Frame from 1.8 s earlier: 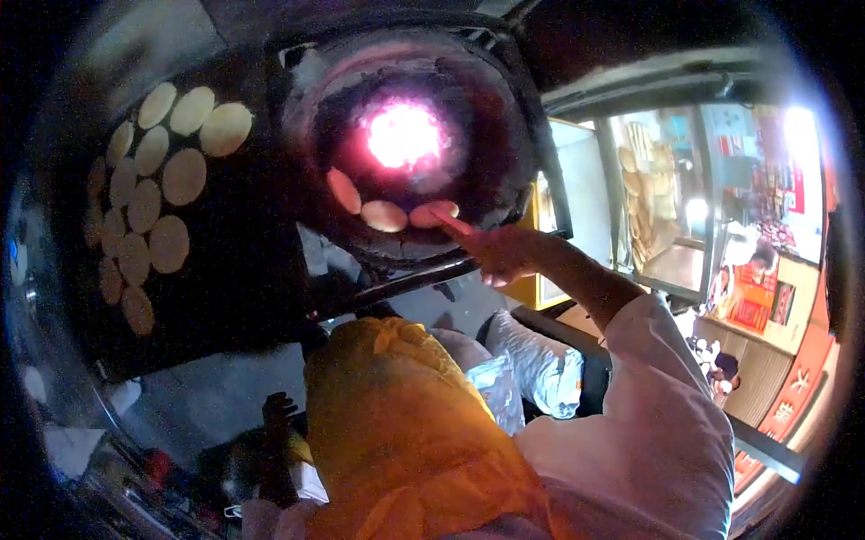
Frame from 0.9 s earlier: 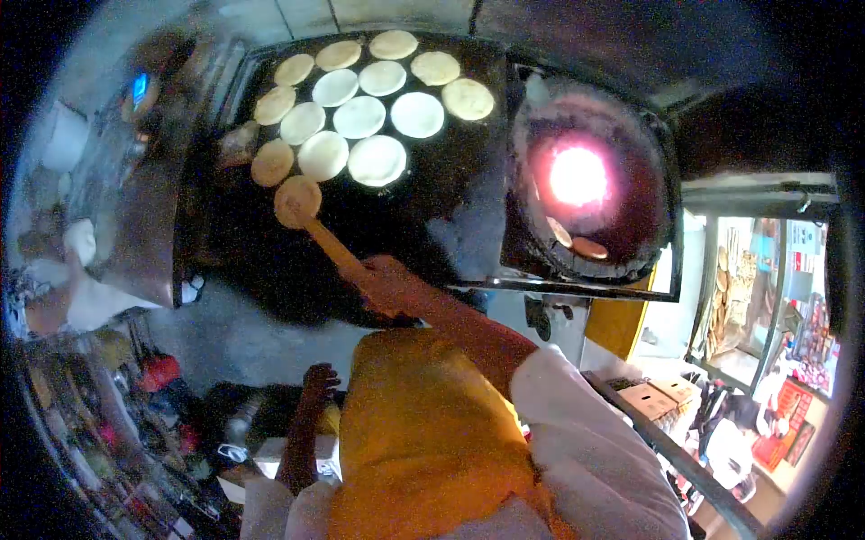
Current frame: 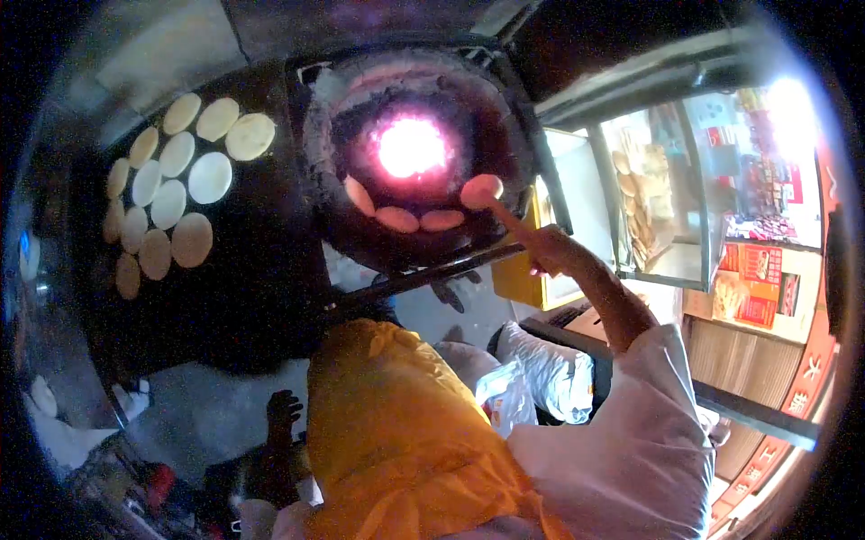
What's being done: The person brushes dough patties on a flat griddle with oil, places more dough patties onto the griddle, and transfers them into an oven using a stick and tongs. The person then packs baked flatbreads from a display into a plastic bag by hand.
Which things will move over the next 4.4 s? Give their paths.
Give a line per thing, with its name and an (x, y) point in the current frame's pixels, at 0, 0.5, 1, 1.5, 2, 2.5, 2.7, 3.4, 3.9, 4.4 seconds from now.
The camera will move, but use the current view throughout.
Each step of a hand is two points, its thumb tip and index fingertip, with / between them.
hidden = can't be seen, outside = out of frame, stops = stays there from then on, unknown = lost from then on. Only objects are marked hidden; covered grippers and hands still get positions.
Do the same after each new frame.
wooden tongs: (514, 225) (502, 194) (448, 246) (145, 311) (242, 344) (518, 204) (521, 180) (518, 179) (256, 170) (441, 180)
round dough patty: (127, 275) (127, 275) (127, 275) (127, 275) (195, 321) (474, 170) (486, 155) stops
round dough patty: (250, 136) (250, 136) (250, 136) (250, 136) (250, 136) (250, 136) (250, 136) (250, 136) (250, 118) (412, 142)
left hand: (277, 391)/(288, 392) (293, 410)/(297, 404) (272, 396)/(282, 394) (267, 448)/(264, 440) (268, 438)/(272, 433) (289, 396)/(297, 392) (294, 399)/(301, 393) (281, 401)/(287, 397) (261, 431)/(263, 425) (262, 405)/(268, 403)
right hand: (524, 247)/(512, 233) (508, 203)/(512, 213) (487, 260)/(501, 271) (168, 335)/(182, 336) (269, 359)/(279, 363) (540, 229)/(543, 238) (536, 197)/(543, 207) (520, 210)/(525, 207) (256, 190)/(262, 198) (472, 213)/(463, 203)

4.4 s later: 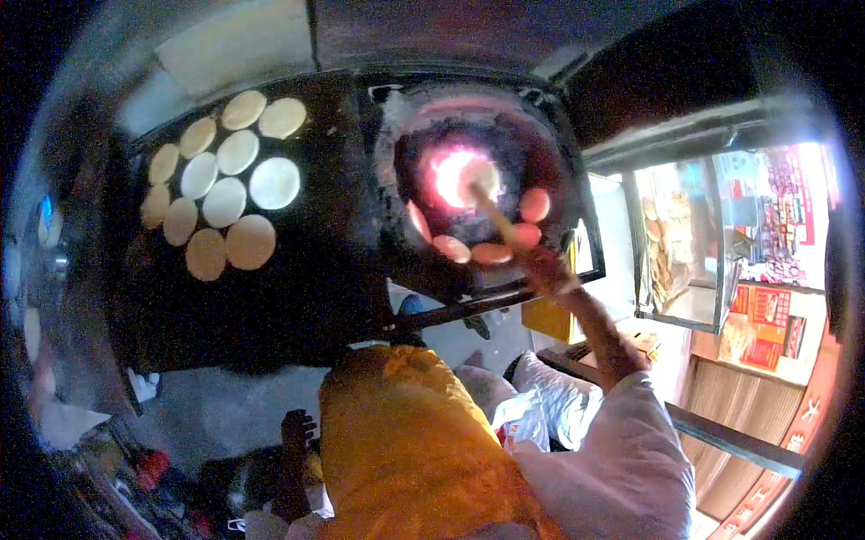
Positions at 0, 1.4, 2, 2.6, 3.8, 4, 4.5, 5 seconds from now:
wooden tongs: (503, 225) (345, 193) (350, 178) (564, 168) (334, 149) (268, 131) (408, 119) (522, 128)
round dough patty: (477, 184) (529, 163) stops
round dough patty: (281, 117) (281, 117) (319, 142) (527, 140) hidden hidden (518, 138) (518, 138)
round dough patty: (243, 109) (243, 109) (243, 109) (243, 109) (243, 109) (239, 109) (369, 97) (489, 125)
left hand: (297, 413)/(303, 412) (252, 412)/(245, 369) (285, 383)/(291, 382) (306, 407)/(311, 404) (290, 415)/(297, 411) (291, 438)/(297, 434) (292, 415)/(299, 413) unknown
right hand: (528, 260)/(520, 248) (380, 232)/(378, 229) (358, 206)/(356, 208) (573, 185)/(577, 179) (380, 171)/(376, 176) (288, 138)/(288, 153) (465, 147)/(470, 148) (542, 139)/(544, 131)

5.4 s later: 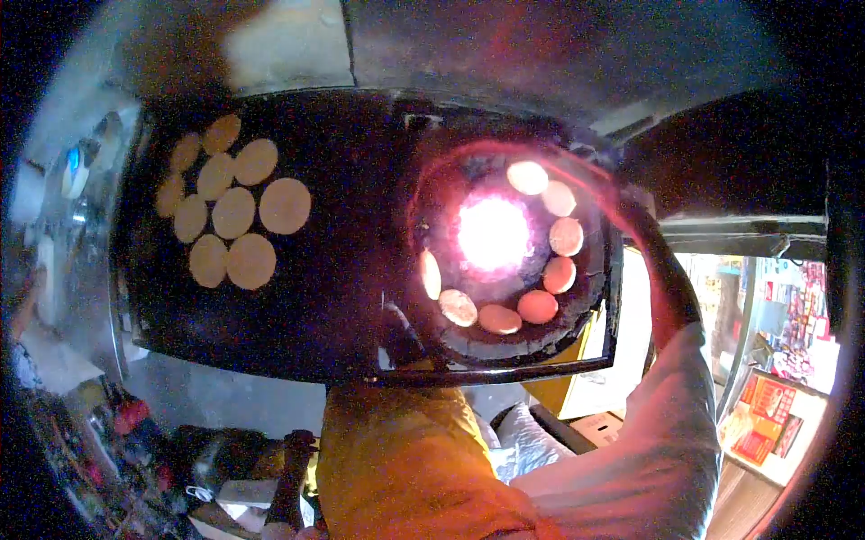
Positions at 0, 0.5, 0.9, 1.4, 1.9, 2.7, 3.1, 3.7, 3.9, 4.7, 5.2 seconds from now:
wooden tongs: (584, 173) (206, 298) (158, 257) (311, 302) (412, 289) (303, 336) (256, 160) (260, 145) (421, 131) (446, 167) (333, 170)
round dough patty: (170, 194) (170, 194) (168, 207) (317, 228) (424, 233) (416, 229) stops
round dough patty: (222, 134) (222, 134) (222, 134) (222, 134) (222, 134) (222, 134) (222, 134) (242, 119) (378, 112) (418, 181) (434, 198)
right hand: (600, 202)/(609, 187) (242, 340)/(250, 340) (158, 272)/(164, 285) (310, 350)/(310, 358) (427, 286)/(403, 287) (330, 386)/(329, 377) (273, 187)/(288, 194) (294, 159)/(305, 165) (483, 173)/(496, 161) (469, 136)/(467, 132) (384, 240)/(392, 227)

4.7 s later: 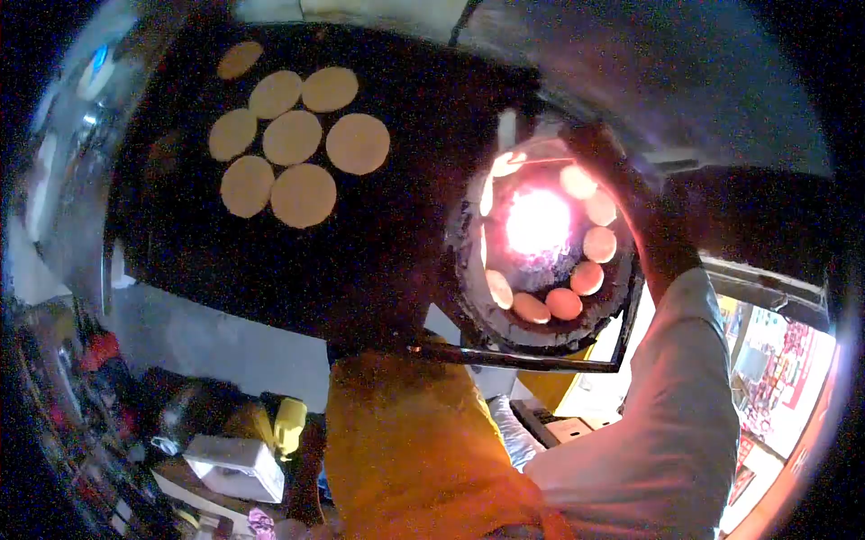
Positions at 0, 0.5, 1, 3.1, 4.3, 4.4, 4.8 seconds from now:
wooden tongs: (545, 161) (492, 128) (265, 121) (633, 405) (412, 432) (423, 425) (422, 435)
round dough patty: (507, 163) (515, 183) (515, 183) (515, 183) hidden hidden hidden
round dough patty: (239, 59) (239, 59) (273, 81) (532, 170) hidden hidden hidden
black flat griddle: (291, 175) (291, 175) (291, 175) (313, 181) (460, 226) (502, 247) (564, 278)
greasy rag: (162, 151) (162, 151) (162, 151) (162, 151) (325, 194) (381, 214) (478, 244)
left hand: (308, 425)/(316, 420) (321, 397)/(323, 389) (314, 419)/(314, 411) (166, 245)/(160, 232) (313, 175)/(314, 172) (369, 186)/(363, 182) (481, 216)/(456, 211)
right hand: (573, 142)/(571, 138) (526, 207)/(524, 198) (255, 144)/(262, 139) (608, 407)/(618, 404) (399, 460)/(400, 455) (414, 445)/(407, 449) (404, 452)/(405, 447)

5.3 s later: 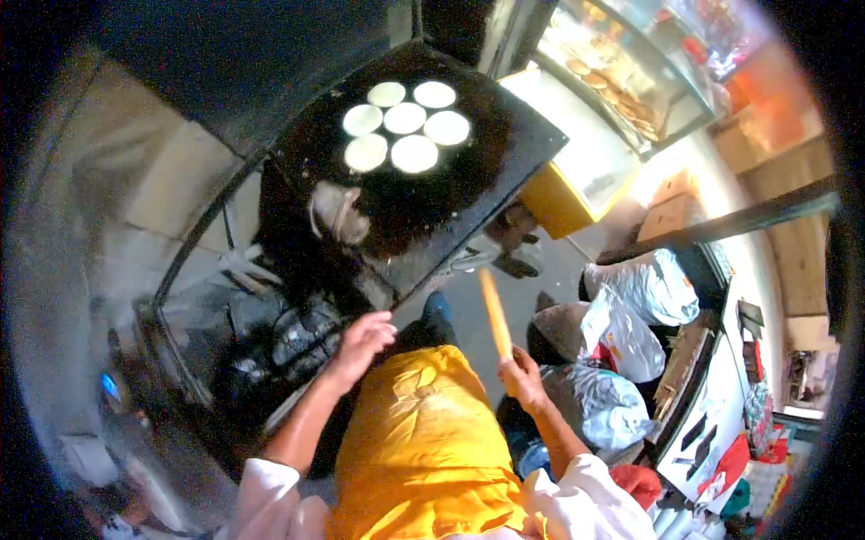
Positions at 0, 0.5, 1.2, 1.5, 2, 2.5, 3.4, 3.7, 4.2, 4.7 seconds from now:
wooden tongs: (496, 321) (302, 435) (215, 479) (193, 473) (184, 470) stops
steel oil bowl: hidden hidden hidden (146, 415) (146, 415) (146, 411) (373, 483) (455, 470) (526, 414) (535, 328)
wide wooden-handled brush: hidden hidden hidden (147, 425) hidden hidden (375, 481) (455, 494) (565, 422) (624, 338)
wooden-handled brush: hidden hidden hidden (155, 436) (155, 434) (155, 432) (358, 507) (438, 492) (533, 391) (524, 310)
left hand: (384, 329)/(387, 314) (327, 453)/(321, 435) (239, 496)/(207, 491) (206, 490)/(181, 478) (154, 438)/(161, 428) (152, 425)/(155, 419) (348, 488)/(354, 482) (423, 482)/(433, 472) (500, 396)/(509, 390) (518, 320)/(505, 306)
right hand: (502, 361)/(503, 352) (394, 465)/(387, 427) (474, 441)/(473, 427) (409, 462)/(409, 456) (403, 489)/(406, 485) (394, 490)/(394, 482) outside/(388, 530) (442, 532)/(453, 517) (570, 421)/(581, 404) (618, 343)/(629, 330)

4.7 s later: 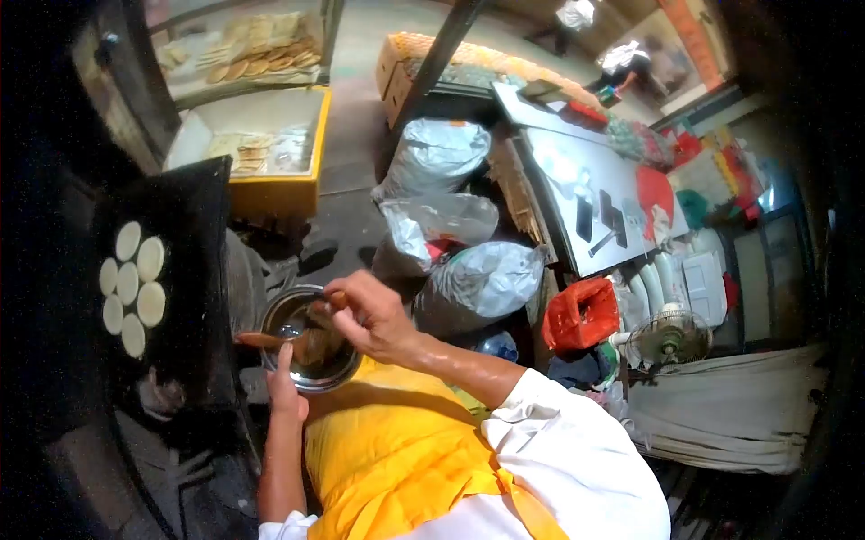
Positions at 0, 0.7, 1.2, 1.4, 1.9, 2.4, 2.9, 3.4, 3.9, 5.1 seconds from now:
steel oil bowl: (309, 337) (285, 258) (190, 318) (166, 332) (146, 371) (167, 408) (156, 400) (163, 416) (163, 427) (168, 429)
wide wooden-handled brush: (326, 310) (272, 208) (177, 283) (162, 304) (142, 287) (127, 257) (129, 224) (101, 287) (126, 344) (102, 300)
wooden-handled brush: (280, 343) (269, 293) (197, 346) (174, 360) (152, 390) (176, 425) (165, 417) (175, 436) (175, 445) (181, 449)
left hand: (292, 347)/(284, 339) (279, 286)/(282, 287) (194, 341)/(208, 343) (173, 351)/(188, 351) (160, 391)/(165, 385) (187, 439)/(190, 432) (182, 427)/(179, 425) (183, 441)/(190, 430) (185, 456)/(189, 448) (198, 453)/(198, 450)
right hand: (340, 308)/(333, 292) (290, 200)/(282, 201) (188, 260)/(188, 261) (172, 285)/(175, 286) (146, 258)/(149, 271) (131, 231)/(134, 233) (138, 196)/(140, 201) (117, 289)/(114, 285) (154, 346)/(145, 345) (128, 301)/(117, 300)

